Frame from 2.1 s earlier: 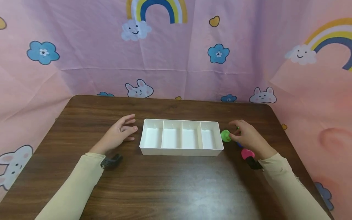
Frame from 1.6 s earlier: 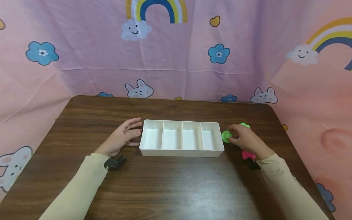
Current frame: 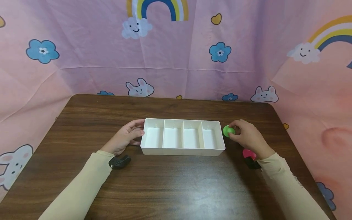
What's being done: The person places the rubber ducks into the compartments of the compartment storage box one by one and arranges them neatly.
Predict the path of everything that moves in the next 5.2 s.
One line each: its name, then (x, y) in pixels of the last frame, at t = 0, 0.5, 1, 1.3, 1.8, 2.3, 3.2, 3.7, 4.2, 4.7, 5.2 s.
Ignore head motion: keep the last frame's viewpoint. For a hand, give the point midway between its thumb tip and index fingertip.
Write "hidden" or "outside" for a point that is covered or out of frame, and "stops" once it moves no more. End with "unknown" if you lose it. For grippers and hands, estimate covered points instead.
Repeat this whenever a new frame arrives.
green rubber duck: (228, 131) (228, 126) (210, 122) (191, 122) (164, 126) (154, 131) (152, 136) stops
right hand: (223, 132) (223, 127) (206, 124) (187, 124) (160, 128) (149, 132) (147, 135) (146, 135) (147, 135) (148, 132) (185, 119)

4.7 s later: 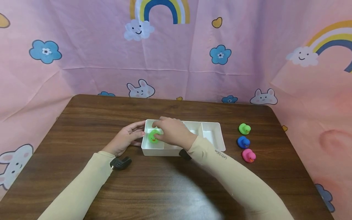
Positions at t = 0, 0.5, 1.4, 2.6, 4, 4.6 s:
green rubber duck: (244, 129) (244, 129) (244, 129) (243, 129) (236, 124) (218, 122)
right hand: (149, 132) (186, 120) (239, 128) (237, 128) (231, 124) (214, 124)

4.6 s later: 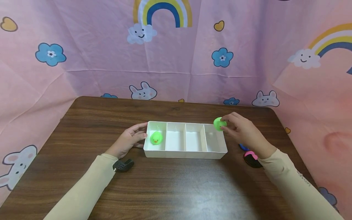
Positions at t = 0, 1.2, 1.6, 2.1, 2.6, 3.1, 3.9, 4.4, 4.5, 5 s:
green rubber duck: (219, 124) (179, 133) (175, 137) stops
right hand: (215, 126) (173, 135) (168, 138) (168, 138) (167, 139) (168, 139) (201, 129) (240, 140) (241, 142) (240, 145)

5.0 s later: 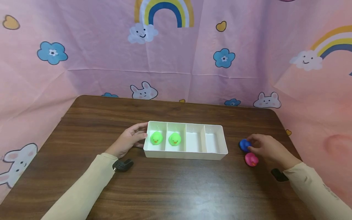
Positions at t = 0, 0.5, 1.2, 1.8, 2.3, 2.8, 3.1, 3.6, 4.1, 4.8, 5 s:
blue rubber duck: (245, 145) (244, 145) (244, 145) (244, 145) (241, 136) (230, 130) (219, 129) (204, 131) (197, 135) (194, 139) (193, 139)
right hand: (241, 146) (241, 146) (239, 146) (239, 145) (237, 137) (226, 132) (216, 131) (200, 133) (192, 137) (188, 139) (187, 139)

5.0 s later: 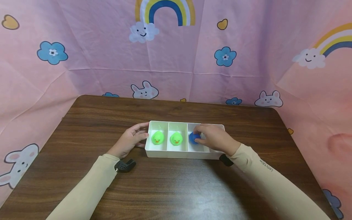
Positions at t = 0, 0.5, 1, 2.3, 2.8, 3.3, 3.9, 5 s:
pink rubber duck: (254, 158) (254, 158) hidden (254, 159) (254, 158) (252, 155) (251, 153) (235, 135)
right hand: (189, 139) (188, 138) (195, 135) (247, 157) (248, 158) (247, 155) (245, 153) (231, 137)

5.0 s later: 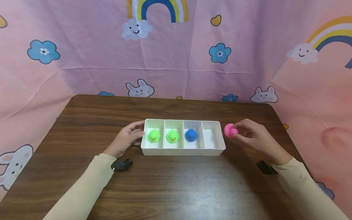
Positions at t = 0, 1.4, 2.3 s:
pink rubber duck: (230, 131) (211, 136) (210, 136)
right hand: (227, 133) (205, 136) (204, 138)

